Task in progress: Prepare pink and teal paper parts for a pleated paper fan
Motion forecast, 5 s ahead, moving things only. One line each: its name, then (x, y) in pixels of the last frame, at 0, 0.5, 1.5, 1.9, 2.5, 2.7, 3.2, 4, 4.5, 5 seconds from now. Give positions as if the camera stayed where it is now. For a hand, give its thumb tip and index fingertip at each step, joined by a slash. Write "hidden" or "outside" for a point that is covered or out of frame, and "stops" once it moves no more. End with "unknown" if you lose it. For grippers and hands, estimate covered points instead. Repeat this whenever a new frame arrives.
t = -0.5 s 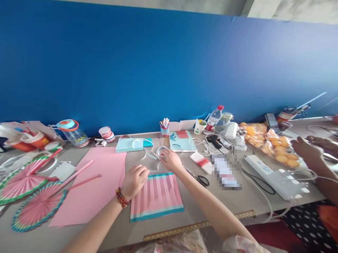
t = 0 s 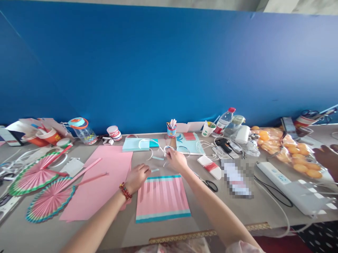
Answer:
thin white tape roll: (170, 152) (174, 161) (175, 161) (170, 155) (170, 159) stops
left hand: (148, 173)/(150, 176) (150, 167)/(152, 168) (155, 168)/(153, 171) (151, 166)/(150, 170) (149, 170)/(150, 171) stops
right hand: (168, 154)/(168, 155) (171, 164)/(170, 165) (166, 164)/(164, 164) (162, 164)/(163, 166) (162, 166)/(161, 168) (161, 167)/(161, 169) (161, 167)/(160, 170) (162, 168)/(161, 172) (165, 170)/(163, 171) (162, 167)/(163, 170)

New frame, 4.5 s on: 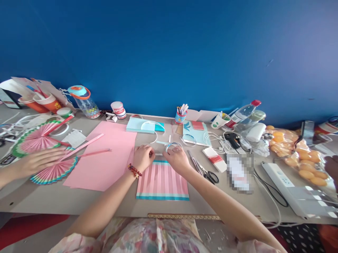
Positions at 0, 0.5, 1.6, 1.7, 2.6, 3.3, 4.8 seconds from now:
thin white tape roll: (174, 147) (174, 147) (174, 145) (174, 146) (174, 146) (174, 146) (177, 156)
small light blue paper strip: (158, 155) (159, 154) (158, 154) (158, 154) (159, 155) (158, 155) (160, 162)
left hand: (153, 154)/(153, 155) (152, 154)/(153, 155) (153, 153)/(153, 154) (152, 153)/(153, 155) (153, 153)/(153, 155) (152, 154)/(153, 152) (164, 161)/(164, 162)
right hand: (169, 155)/(166, 156) (166, 153)/(166, 155) (164, 151)/(166, 154) (164, 151)/(166, 154) (164, 152)/(166, 155) (165, 153)/(166, 155) (170, 162)/(170, 165)

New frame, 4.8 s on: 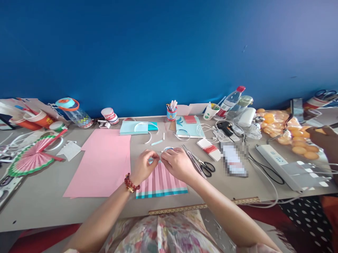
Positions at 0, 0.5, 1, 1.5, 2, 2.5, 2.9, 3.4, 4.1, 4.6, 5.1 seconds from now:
thin white tape roll: (169, 152) (180, 149) (168, 135) stops
small light blue paper strip: (154, 160) (140, 148) (145, 149) (152, 151) (164, 155) (167, 161) (170, 164) (168, 170) (168, 171) (166, 169) (169, 169)
left hand: (157, 158)/(158, 160) (147, 148)/(147, 150) (149, 147)/(149, 149) (154, 150)/(153, 143) (153, 154)/(156, 149) (163, 163)/(163, 167) (164, 164)/(163, 170) (166, 169)/(168, 176) (165, 171)/(166, 177) (157, 168)/(159, 173) (161, 168)/(161, 174)
right hand: (163, 158)/(164, 161) (171, 155)/(170, 158) (164, 140)/(159, 136) (161, 144)/(161, 142) (172, 152)/(171, 157) (177, 160)/(177, 150) (180, 167)/(175, 166) (174, 171)/(168, 171) (175, 169)/(172, 173) (218, 174)/(217, 175) (227, 199)/(230, 202)

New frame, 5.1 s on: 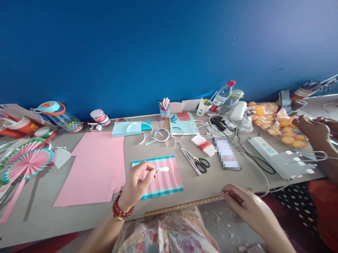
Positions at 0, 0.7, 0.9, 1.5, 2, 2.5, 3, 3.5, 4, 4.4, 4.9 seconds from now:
small light blue paper strip: (162, 169) (162, 171) (163, 171) (166, 168) (169, 165) (171, 159) stops
left hand: (153, 169)/(154, 175) (161, 169)/(161, 176) (161, 171)/(163, 174) (165, 171)/(165, 163) (167, 166)/(170, 164) (165, 164)/(168, 165) (163, 165)/(167, 160) stops
right hand: (221, 194)/(224, 196) (169, 174)/(163, 173) (168, 173)/(164, 173) (174, 167)/(173, 169) (174, 164)/(175, 167) (180, 156)/(180, 159) (178, 156)/(177, 160) stops

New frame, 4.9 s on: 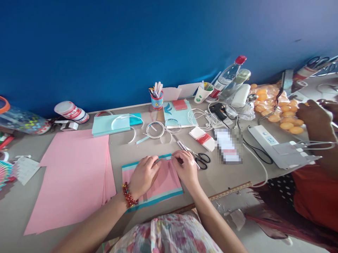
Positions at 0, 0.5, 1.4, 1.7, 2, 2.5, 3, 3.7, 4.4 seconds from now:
left hand: (159, 166)/(163, 163) (159, 166)/(164, 163) (159, 166)/(163, 163) (158, 166)/(163, 162) (158, 166)/(163, 163) (159, 168)/(164, 162) (161, 170)/(164, 161) (132, 169)/(129, 161) (126, 174)/(120, 159)
right hand: (175, 156)/(174, 162) (176, 156)/(175, 161) (169, 169)/(163, 160) (174, 167)/(169, 157) (174, 169)/(169, 157) (175, 168)/(170, 157) (171, 172)/(171, 155) (166, 167)/(164, 153) (167, 166)/(164, 150)

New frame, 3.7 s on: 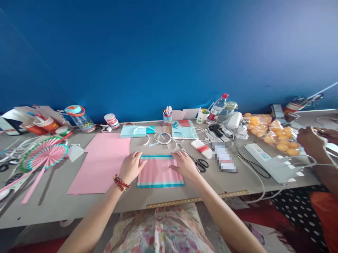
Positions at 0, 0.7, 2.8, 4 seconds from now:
pink creased paper with teal borders: (161, 171) (159, 171) (158, 178) (156, 144)
left hand: (145, 160)/(143, 154) (141, 161)/(139, 149) (141, 154)/(146, 158) (135, 153)/(141, 151)
right hand: (171, 165)/(170, 154) (171, 164)/(170, 151) (170, 149)/(168, 154) (176, 151)/(170, 151)

